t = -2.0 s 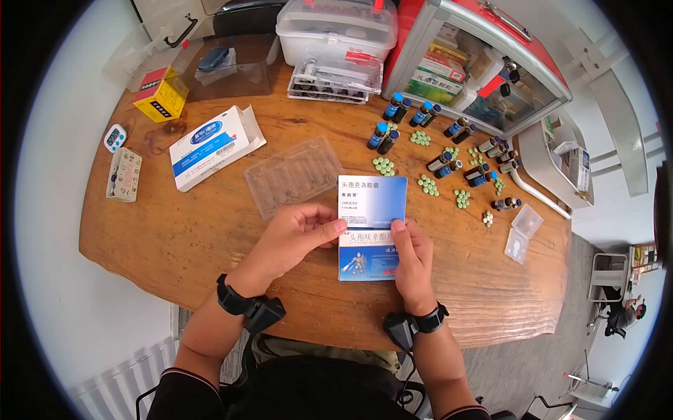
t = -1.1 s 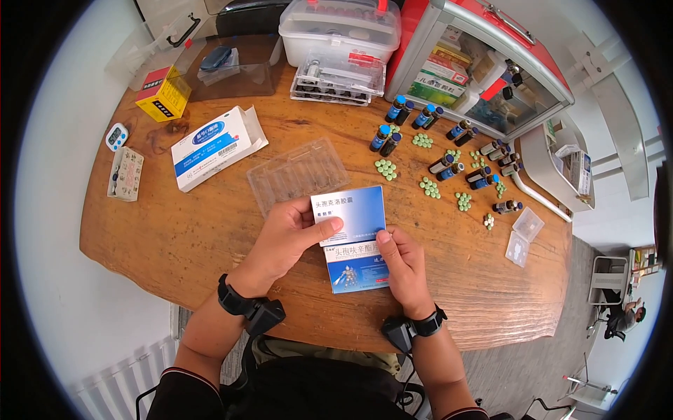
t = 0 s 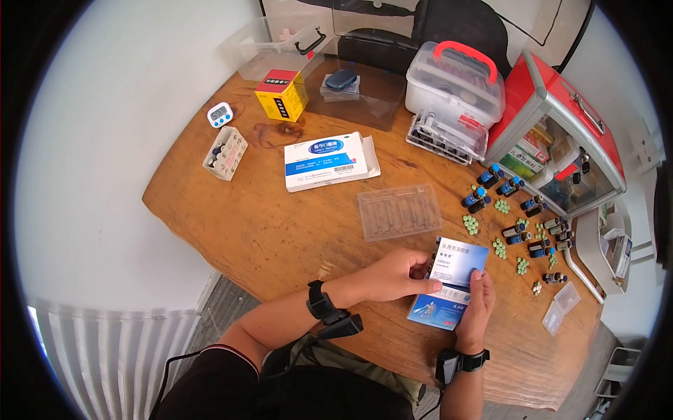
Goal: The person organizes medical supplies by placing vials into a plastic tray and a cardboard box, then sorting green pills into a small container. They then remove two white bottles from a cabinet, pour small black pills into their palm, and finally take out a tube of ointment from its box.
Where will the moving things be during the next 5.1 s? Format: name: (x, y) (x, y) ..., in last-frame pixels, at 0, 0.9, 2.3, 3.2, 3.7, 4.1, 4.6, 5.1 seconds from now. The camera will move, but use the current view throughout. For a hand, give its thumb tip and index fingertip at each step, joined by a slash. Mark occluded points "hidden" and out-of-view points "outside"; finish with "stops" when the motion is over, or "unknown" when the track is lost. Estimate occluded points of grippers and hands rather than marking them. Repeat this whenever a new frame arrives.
white and blue gradient capsule box: (460, 262) hidden (470, 266) (466, 269) (480, 280) (473, 276) (453, 273) (331, 153)
blue tablet box with a figure picture: (439, 308) (440, 278) (432, 255) (428, 256) (437, 275) (442, 292) (440, 294) (343, 190)
left hand: (439, 284)/(441, 273) (433, 262)/(433, 241) (436, 262)/(438, 248) (431, 252)/(438, 249) (441, 292)/(447, 274) (448, 305)/(459, 273) (447, 313)/(456, 287) (353, 196)/(344, 171)
right hand: (480, 272)/(466, 271) (451, 286)/(451, 264) (459, 278)/(468, 258) (484, 272)/(459, 266) (459, 287)/(461, 266) (463, 304)/(447, 267) (477, 291)/(439, 273) (451, 288)/(433, 274)

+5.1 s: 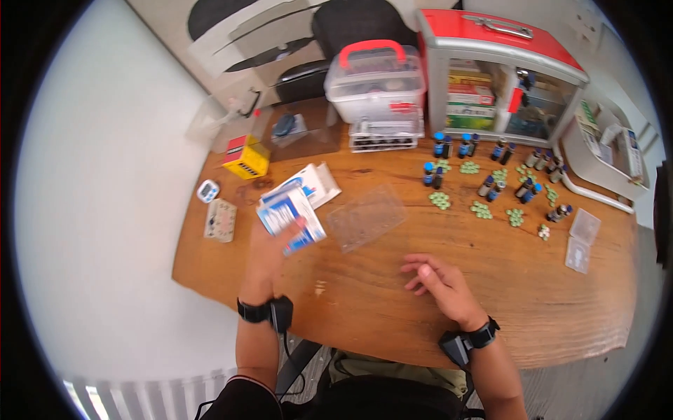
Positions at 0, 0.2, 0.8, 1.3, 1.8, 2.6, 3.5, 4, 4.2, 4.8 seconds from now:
white and blue gradient capsule box: (280, 193) (221, 194) (245, 207) (259, 193) stops
blue tablet box with a figure picture: (291, 219) (232, 206) (258, 207) (269, 191) stops
small patterned cardboard box of vials: (220, 220) (220, 220) (220, 220) (220, 220) (221, 219) (411, 262) (432, 254) stops
left hand: (301, 221)/(293, 204) (241, 206)/(231, 197) (267, 220)/(251, 214) (271, 215)/(262, 212) (222, 221)/(205, 215) (400, 280)/(396, 253) (414, 271)/(411, 233) stops
right hand: (420, 268)/(406, 260) (419, 267)/(406, 261) (410, 273)/(407, 262) (407, 277)/(407, 264) (406, 278)/(406, 265) (452, 243)/(442, 241) (442, 253)/(458, 238) (424, 262)/(428, 241) (425, 262)/(432, 237) (429, 258)/(441, 237)

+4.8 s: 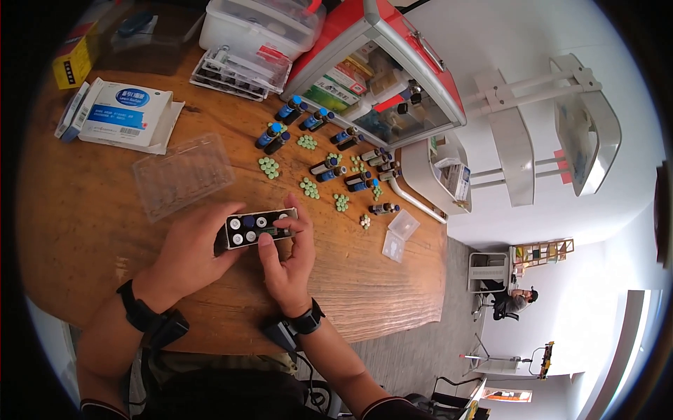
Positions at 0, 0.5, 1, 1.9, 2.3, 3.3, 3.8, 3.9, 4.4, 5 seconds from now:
small patterned cardboard box of vials: (261, 228) (261, 227) (261, 227) (261, 227) (261, 226) (258, 229) (258, 229) (259, 228) (260, 223) (265, 215)
brown vial with silver cap and green-white label: (269, 232) (264, 233) (267, 232) (268, 232) (266, 232) (263, 234) (264, 234) (264, 234) (279, 205) (355, 219)
left hand: (241, 248)/(241, 205) (241, 248)/(242, 205) (242, 249)/(241, 207) (242, 248)/(243, 205) (242, 248)/(243, 206) (242, 251)/(242, 207) (242, 250)/(240, 208) (243, 251)/(241, 209) (246, 247)/(245, 200) (365, 190)/(351, 197)
right hand: (262, 236)/(278, 213) (270, 232)/(289, 206) (285, 226)/(295, 217) (291, 224)/(300, 207) (278, 231)/(290, 213) (270, 230)/(289, 222) (269, 224)/(282, 235) (272, 222)/(287, 232) (302, 194)/(309, 198) (367, 187)/(356, 194)

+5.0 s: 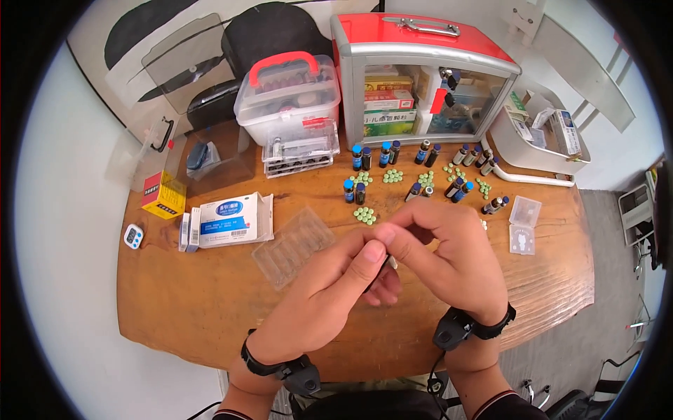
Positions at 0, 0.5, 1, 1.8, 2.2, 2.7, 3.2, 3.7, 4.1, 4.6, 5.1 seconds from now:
small patterned cardboard box of vials: (347, 267) (334, 263) stops
brown vial with silver cap and green-white label: (387, 262) (392, 231) (415, 232) (410, 259) (410, 267) (411, 267) (417, 260) (419, 269) (423, 270) (426, 271) (429, 270)
left hand: (373, 240)/(390, 238) (367, 218)/(413, 218) (414, 252)/(405, 216) (399, 268)/(421, 244) (357, 252)/(409, 246) (378, 260)/(426, 261) (409, 280)/(413, 236) (398, 284)/(380, 226) (403, 288)/(387, 232) (409, 290)/(390, 235) (419, 295)/(399, 233)
right hand: (382, 233)/(390, 236) (402, 205)/(368, 210) (443, 181)/(383, 201) (434, 229)/(384, 233) (444, 242)/(390, 245) (445, 243)/(387, 246) (424, 265)/(394, 215) (423, 282)/(401, 221) (424, 282)/(401, 229) (428, 289)/(405, 245) (428, 289)/(408, 249)

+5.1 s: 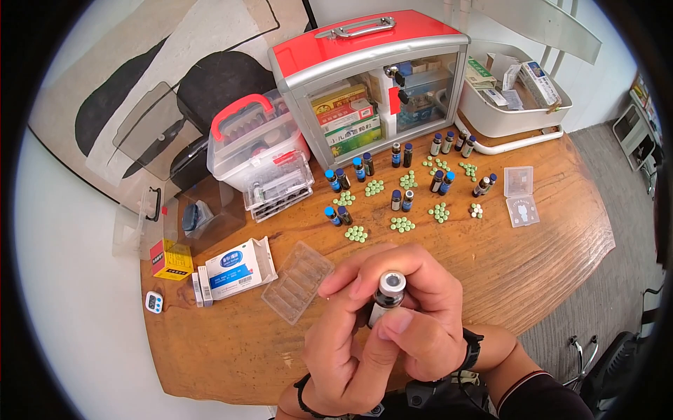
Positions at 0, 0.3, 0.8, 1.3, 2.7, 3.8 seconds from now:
brown vial with silver cap and green-white label: (387, 299) (387, 304) (384, 303) (386, 301) (398, 295) (391, 318)
left hand: (380, 326)/(359, 264) (382, 322)/(359, 269) (376, 330)/(351, 269) (391, 327)/(372, 267) (401, 325)/(384, 277) (404, 336)/(399, 291)
right hand: (386, 319)/(352, 289) (381, 327)/(350, 292) (384, 323)/(343, 284) (386, 320)/(349, 288) (363, 320)/(357, 294) (392, 326)/(364, 299)

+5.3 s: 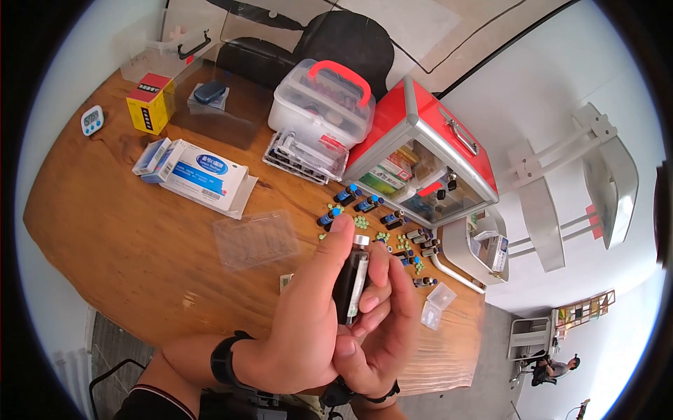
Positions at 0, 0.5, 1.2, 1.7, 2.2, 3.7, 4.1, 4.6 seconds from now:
brown vial with silver cap and green-white label: (351, 280) (395, 285) (444, 287) (417, 293) (423, 279) (408, 165) (437, 262) (427, 278)
left hand: (330, 211)/(370, 280) (392, 244)/(411, 272) (410, 250)/(424, 241) (421, 259)/(432, 252) (407, 255)/(417, 241) (361, 211)/(393, 163) (409, 251)/(417, 227) (415, 275)/(429, 227)
right hand: (331, 334)/(384, 260) (352, 312)/(401, 283) (438, 303)/(444, 273) (435, 309)/(404, 276) (409, 303)/(436, 280) (390, 294)/(403, 283) (430, 298)/(448, 260) (423, 307)/(437, 272)

